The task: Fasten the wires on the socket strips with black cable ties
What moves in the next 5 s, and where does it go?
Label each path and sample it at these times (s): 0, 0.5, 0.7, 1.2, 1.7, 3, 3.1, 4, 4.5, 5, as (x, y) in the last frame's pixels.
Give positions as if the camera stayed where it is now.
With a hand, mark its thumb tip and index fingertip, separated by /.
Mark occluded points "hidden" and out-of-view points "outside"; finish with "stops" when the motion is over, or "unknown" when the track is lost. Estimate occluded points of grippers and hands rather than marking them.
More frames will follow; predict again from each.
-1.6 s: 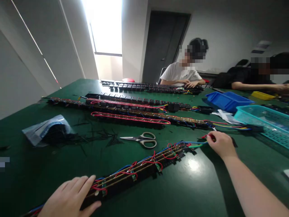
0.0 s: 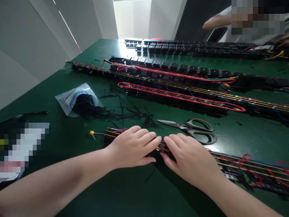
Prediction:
black socket strip with wires: (214, 163) (191, 152) (197, 155) (218, 165) (209, 167) (227, 170) (228, 170) (225, 172) (223, 170) (219, 166)
left hand: (156, 158)/(159, 138) (155, 153)/(158, 137) (153, 147)/(150, 126) (152, 155)/(135, 141) (156, 162)/(142, 146) (116, 119)/(121, 120) unknown
right hand: (163, 149)/(166, 148) (167, 147)/(169, 149) (171, 149)/(168, 142) (169, 160)/(159, 142) (161, 157)/(164, 153) (159, 156)/(163, 149) (159, 157)/(163, 150) (160, 155)/(164, 150) stops

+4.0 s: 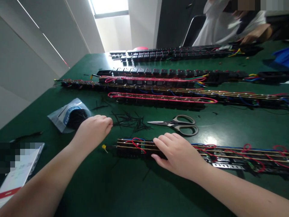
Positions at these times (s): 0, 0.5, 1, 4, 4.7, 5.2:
black socket strip with wires: (205, 156) (205, 154) (202, 151) (199, 151) stops
black cable tie: (114, 125) (115, 126) hidden (149, 136) hidden hidden
left hand: (110, 123)/(110, 127) (119, 125)/(119, 127) (135, 138)/(134, 141) unknown
right hand: (153, 152)/(156, 147) (153, 152)/(155, 147) (153, 152)/(156, 146) (146, 132)/(147, 134) (149, 135)/(149, 137) (149, 133)/(149, 135)

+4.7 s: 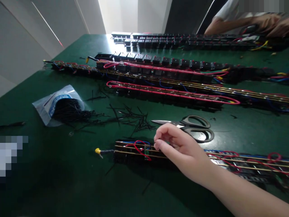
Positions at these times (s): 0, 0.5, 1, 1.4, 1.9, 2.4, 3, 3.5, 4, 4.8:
right hand: (155, 141)/(156, 144) (155, 139)/(156, 141) (155, 139)/(154, 141) (159, 146)/(156, 149) (150, 156)/(148, 161) (149, 156)/(146, 164) (146, 158)/(144, 166) (146, 158)/(144, 167) (146, 160)/(147, 169) (146, 156)/(145, 164)

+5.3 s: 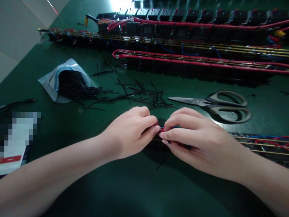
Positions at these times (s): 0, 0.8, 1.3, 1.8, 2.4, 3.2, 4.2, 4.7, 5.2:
black cable tie: hidden (157, 126) (160, 128) (159, 125) (161, 128) hidden hidden hidden (163, 125)
left hand: (156, 124)/(153, 132) (151, 119)/(151, 126) (154, 126)/(158, 129) (153, 124)/(156, 122) (154, 124)/(159, 126) (159, 128)/(161, 131) (159, 125)/(162, 127) (156, 123)/(162, 124) (153, 120)/(163, 122)
right hand: (165, 136)/(164, 143) (166, 131)/(162, 135) (169, 126)/(162, 132) (169, 126)/(163, 132) (165, 128)/(163, 132) (168, 127)/(165, 131) (163, 127)/(166, 129) (166, 126)/(164, 128) (168, 125)/(164, 129)

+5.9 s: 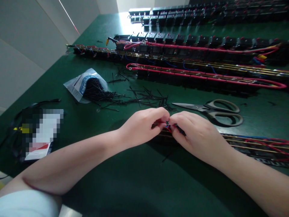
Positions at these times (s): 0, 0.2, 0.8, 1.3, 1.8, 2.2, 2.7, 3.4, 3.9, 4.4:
left hand: (160, 123)/(167, 123) (161, 123)/(166, 124) (161, 123)/(166, 123) (162, 122)/(166, 126) (164, 122)/(165, 128) (165, 122)/(163, 128) (169, 127)/(170, 131) (162, 125)/(170, 128) (160, 125)/(169, 129) (159, 125)/(167, 129)
right hand: (173, 124)/(169, 127) (176, 124)/(170, 125) (177, 130)/(175, 132) (174, 126)/(170, 129) (172, 128)/(168, 129) (172, 127)/(168, 129) (172, 126)/(174, 130) (173, 128)/(171, 134) (172, 127)/(169, 132) (175, 126)/(172, 132)

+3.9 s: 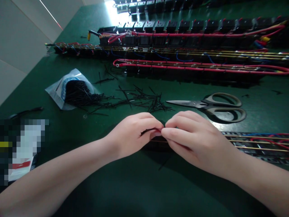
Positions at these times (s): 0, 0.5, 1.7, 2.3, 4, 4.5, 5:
left hand: (153, 128)/(163, 132) (152, 129)/(160, 132) (153, 131)/(156, 134) (153, 129)/(158, 133) (56, 113)/(51, 111) (52, 115)/(48, 113) (133, 114)/(120, 105)
right hand: (165, 132)/(162, 137) (169, 130)/(165, 137) stops

